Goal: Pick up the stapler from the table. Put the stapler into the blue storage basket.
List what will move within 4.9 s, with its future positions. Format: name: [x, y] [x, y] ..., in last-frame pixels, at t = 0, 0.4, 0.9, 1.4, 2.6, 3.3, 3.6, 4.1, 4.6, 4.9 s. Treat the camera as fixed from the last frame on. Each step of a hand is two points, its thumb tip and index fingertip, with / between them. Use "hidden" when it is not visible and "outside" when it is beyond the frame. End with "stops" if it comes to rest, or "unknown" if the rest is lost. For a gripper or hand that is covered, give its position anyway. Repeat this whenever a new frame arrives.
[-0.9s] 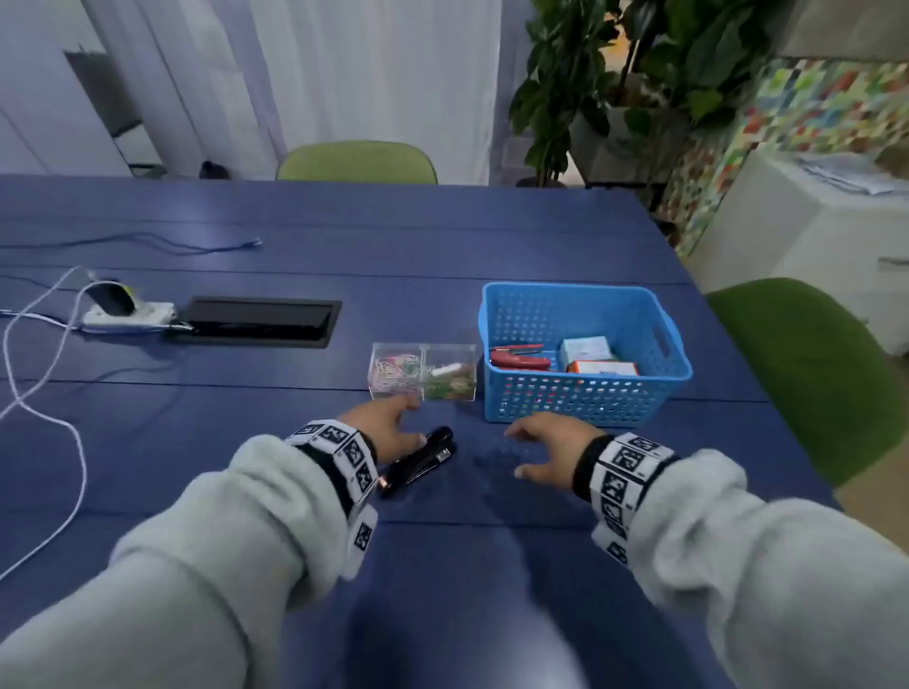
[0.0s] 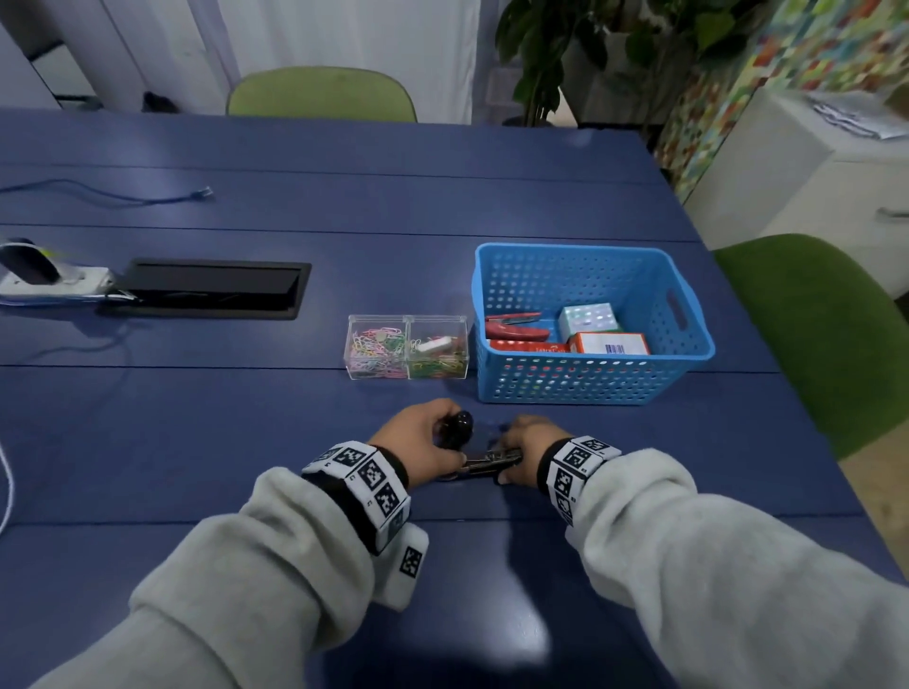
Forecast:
black stapler: [473, 453] [439, 455] [444, 462] [476, 464] [450, 464] [449, 460] [442, 459] [479, 450] [518, 454] [503, 459]
left hand: [463, 458]/[468, 430] [400, 455]/[399, 431] [404, 475]/[406, 437] [429, 473]/[463, 442] [425, 466]/[462, 443] [411, 476]/[422, 435] [378, 475]/[378, 449] [464, 447]/[461, 417] [499, 471]/[508, 442] [478, 475]/[479, 443]
right hand: [496, 479]/[492, 452] [493, 482]/[487, 456] [493, 480]/[482, 445] [542, 489]/[548, 467] [494, 458]/[492, 455] [497, 461]/[495, 454] [513, 458]/[512, 451] [519, 462]/[518, 450] [514, 477]/[519, 452] [513, 446]/[520, 454]

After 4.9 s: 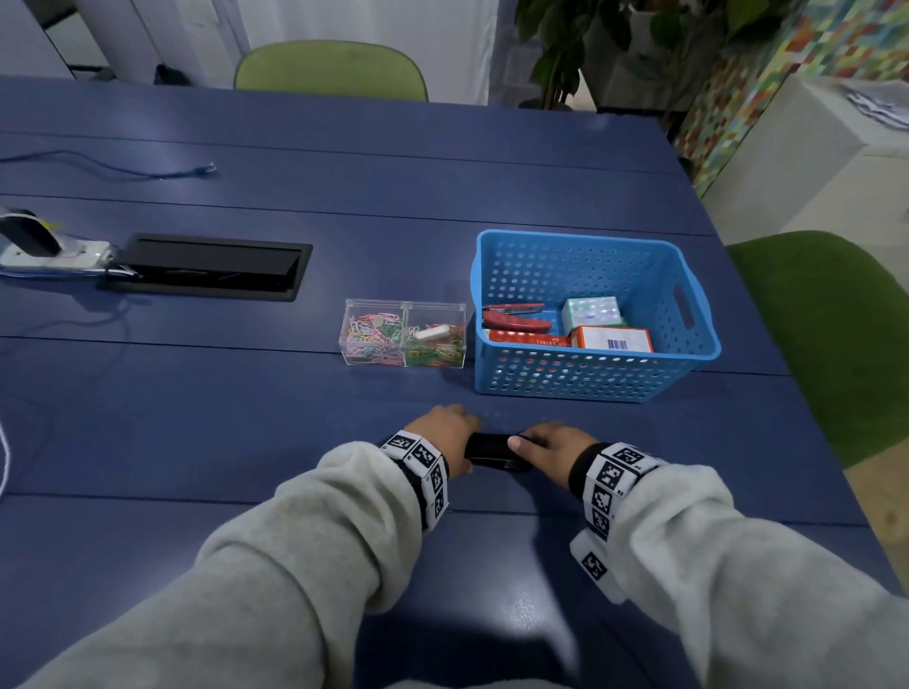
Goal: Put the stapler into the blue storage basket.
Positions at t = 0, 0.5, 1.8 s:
black stapler: [496, 452] [501, 444] [575, 312]
left hand: [470, 466]/[474, 435] [480, 460]/[481, 422] [476, 390]/[472, 319]
right hand: [507, 439]/[514, 447] [512, 437]/[524, 445] [601, 356]/[609, 327]

